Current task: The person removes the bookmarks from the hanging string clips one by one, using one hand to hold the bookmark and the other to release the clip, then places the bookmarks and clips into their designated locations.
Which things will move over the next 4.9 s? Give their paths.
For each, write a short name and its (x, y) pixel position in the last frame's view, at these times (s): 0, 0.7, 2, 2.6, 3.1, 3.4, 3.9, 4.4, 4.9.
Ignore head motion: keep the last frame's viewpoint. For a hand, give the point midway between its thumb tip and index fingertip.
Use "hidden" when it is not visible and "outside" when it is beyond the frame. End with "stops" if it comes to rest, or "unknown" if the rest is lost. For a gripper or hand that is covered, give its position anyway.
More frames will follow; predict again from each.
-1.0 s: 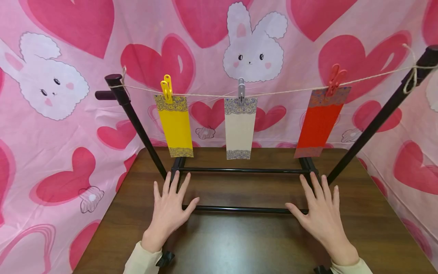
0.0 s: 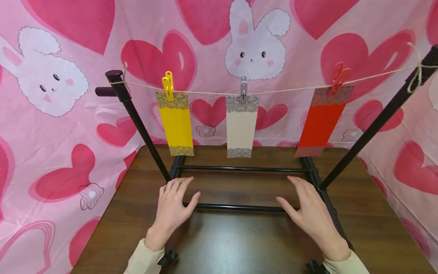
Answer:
left hand: (195, 189) (196, 186) (186, 173) (177, 165) (171, 158) (166, 153) (168, 146) (170, 142) (170, 141)
right hand: (284, 191) (271, 186) (246, 166) (235, 157) (223, 146) (217, 138) (205, 124) (196, 107) (177, 93)

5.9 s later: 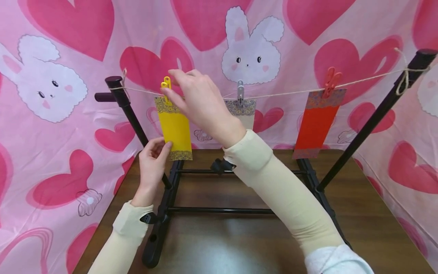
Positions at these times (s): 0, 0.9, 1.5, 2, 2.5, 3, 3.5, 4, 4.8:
yellow bookmark: (175, 130) (174, 131) (175, 132) (175, 133) (174, 134) (174, 135) (174, 136) (174, 138) (175, 141)
yellow clothespin: (167, 91) (167, 89) (167, 88) (165, 84) (167, 81) (169, 79) (173, 79) (177, 80) (182, 89)
left hand: (168, 141) (166, 140) (166, 142) (165, 143) (165, 144) (165, 145) (164, 146) (164, 147) (165, 151)
right hand: (163, 83) (161, 83) (161, 81) (161, 75) (163, 71) (166, 70) (172, 71) (174, 72) (180, 83)

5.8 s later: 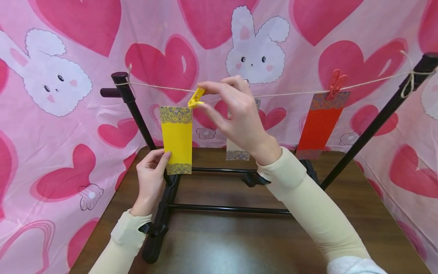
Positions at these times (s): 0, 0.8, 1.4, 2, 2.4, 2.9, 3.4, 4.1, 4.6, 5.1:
yellow bookmark: (178, 142) (180, 145) (181, 148) (186, 153) (186, 155) (185, 156) (185, 160) (183, 164) (183, 166) (180, 171)
yellow clothespin: (196, 99) (205, 107) (217, 115) (230, 122) (237, 127) (244, 130) (249, 134) (258, 142) (266, 148) (276, 152)
left hand: (167, 152) (170, 154) (171, 158) (175, 163) (175, 165) (174, 167) (174, 171) (172, 174) (171, 177) (169, 180)
right hand: (198, 96) (212, 107) (226, 115) (239, 123) (246, 128) (253, 131) (260, 136) (270, 145) (278, 152) (288, 156)

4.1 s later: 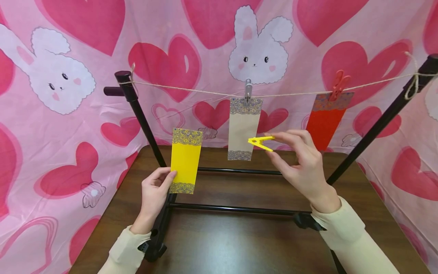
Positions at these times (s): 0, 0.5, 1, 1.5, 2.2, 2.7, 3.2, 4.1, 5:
yellow bookmark: (185, 163) (184, 166) (182, 170) (178, 173) (174, 178) (169, 180) (162, 183) (154, 188) (146, 190)
yellow clothespin: (260, 142) (267, 148) (277, 153) (290, 155) (297, 161) (302, 164) (307, 169) (312, 173) (313, 175)
left hand: (174, 173) (173, 176) (171, 179) (167, 183) (163, 188) (157, 191) (151, 193) (142, 198) (134, 200)
right hand: (271, 145) (280, 152) (290, 157) (302, 161) (311, 167) (315, 170) (319, 173) (324, 178) (324, 180)

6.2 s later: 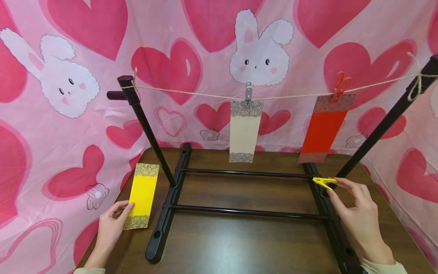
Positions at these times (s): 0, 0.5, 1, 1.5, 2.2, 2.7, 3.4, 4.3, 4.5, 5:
yellow bookmark: (142, 196) (141, 197) (144, 199) (145, 201) (144, 208) stops
yellow clothespin: (324, 183) (328, 187) (334, 189) (340, 192) (344, 196) (346, 197) (344, 197) (353, 200) (354, 201) (361, 203)
left hand: (129, 206) (128, 206) (132, 207) (133, 208) (133, 212) (131, 213) (130, 216) (130, 207) (133, 207) (134, 205)
right hand: (336, 188) (341, 192) (345, 195) (352, 198) (356, 202) (359, 203) (358, 204) (366, 207) (368, 207) (375, 208)

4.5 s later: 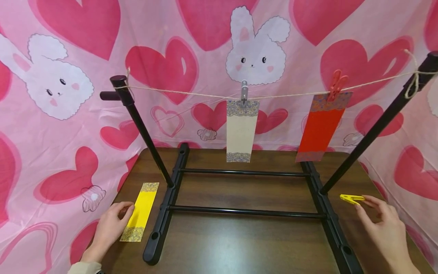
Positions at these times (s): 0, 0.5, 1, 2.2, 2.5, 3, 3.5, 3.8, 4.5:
yellow clothespin: (352, 199) (358, 201) (366, 205) (369, 215) (367, 217) stops
left hand: (130, 208) (131, 206) (131, 206) (131, 208) (132, 208) (133, 208) (133, 208) (133, 207) (138, 205)
right hand: (365, 206) (373, 206) (379, 211) (383, 219) (381, 224) (378, 228) (378, 228) (380, 228) (381, 222)

